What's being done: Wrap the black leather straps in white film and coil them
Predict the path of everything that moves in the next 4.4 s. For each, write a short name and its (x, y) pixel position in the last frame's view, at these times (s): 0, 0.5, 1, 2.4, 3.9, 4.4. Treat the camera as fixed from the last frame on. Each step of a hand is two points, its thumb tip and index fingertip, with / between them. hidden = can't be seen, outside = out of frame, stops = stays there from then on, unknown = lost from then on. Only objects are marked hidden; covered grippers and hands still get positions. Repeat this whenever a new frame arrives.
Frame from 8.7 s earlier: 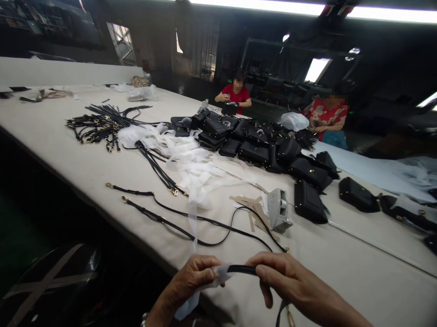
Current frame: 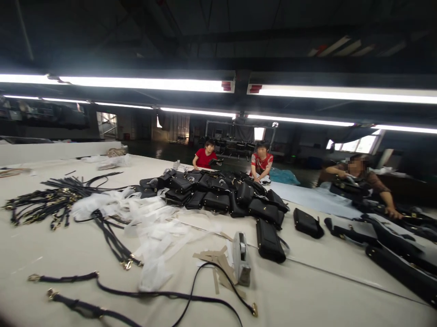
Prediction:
black leather strap with gold clasps: hidden (177, 277) hidden (168, 293) (199, 325) outside
white film sleeve: hidden (179, 273) hidden (165, 282) (199, 322) outside

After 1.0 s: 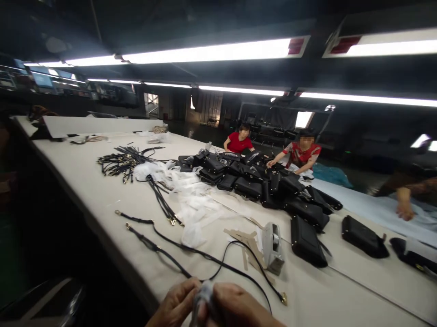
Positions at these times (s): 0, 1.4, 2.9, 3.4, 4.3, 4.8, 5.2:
black leather strap with gold clasps: hidden (217, 260) (236, 291) (245, 319) (240, 306) (232, 299) (233, 309)
white film sleeve: hidden (214, 250) (237, 290) (244, 314) (239, 304) (232, 299) (233, 309)

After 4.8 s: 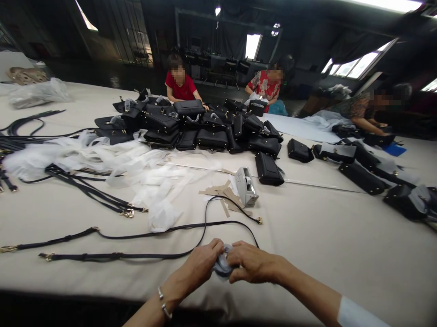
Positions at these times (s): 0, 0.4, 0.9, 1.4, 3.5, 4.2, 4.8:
black leather strap with gold clasps: (223, 261) (225, 256) (226, 253) (225, 249) (217, 231) (242, 234) (256, 233)
white film sleeve: (223, 261) (225, 256) (226, 253) (225, 249) (217, 231) (242, 234) (256, 233)
brown paper strip: hidden hidden hidden hidden (242, 218) (232, 237) (248, 240)
left hand: (212, 262)/(226, 256) (214, 270)/(225, 253) (220, 260)/(224, 260) (219, 260)/(226, 256) (225, 240)/(222, 240) unknown
right hand: (229, 286)/(234, 279) (223, 271)/(226, 266) (228, 271)/(227, 262) (241, 239)/(238, 234) (249, 224)/(251, 225) (244, 244)/(242, 247) unknown

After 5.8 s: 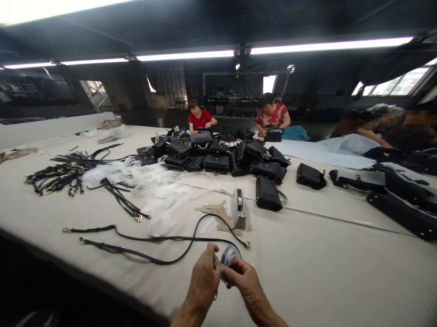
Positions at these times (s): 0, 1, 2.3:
black leather strap with gold clasps: (229, 259) (225, 243) (215, 238)
white film sleeve: (229, 259) (225, 243) (215, 238)
brown paper strip: (221, 267) (222, 252) (211, 237)
left hand: (215, 261)/(220, 251) (225, 251)/(223, 255) (211, 233)/(212, 240)
right hand: (222, 267)/(225, 270) (224, 250)/(226, 254) (244, 229)/(245, 236)

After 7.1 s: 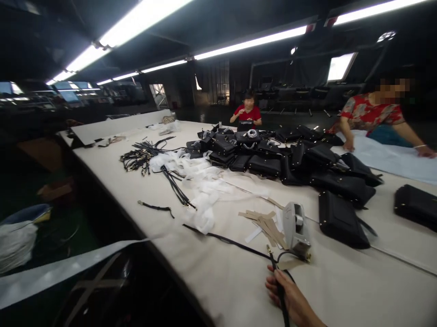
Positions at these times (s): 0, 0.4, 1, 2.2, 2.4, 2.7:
black leather strap with gold clasps: (281, 291) (279, 316) outside (271, 321) (266, 300) (242, 304)
white film sleeve: hidden hidden (231, 299) (215, 268) (206, 269) (203, 272)
right hand: (271, 269)/(269, 269) (255, 275)/(250, 279) (237, 299)/(234, 279) (230, 252)/(235, 269) (237, 247)/(236, 267) (226, 259)/(221, 287)

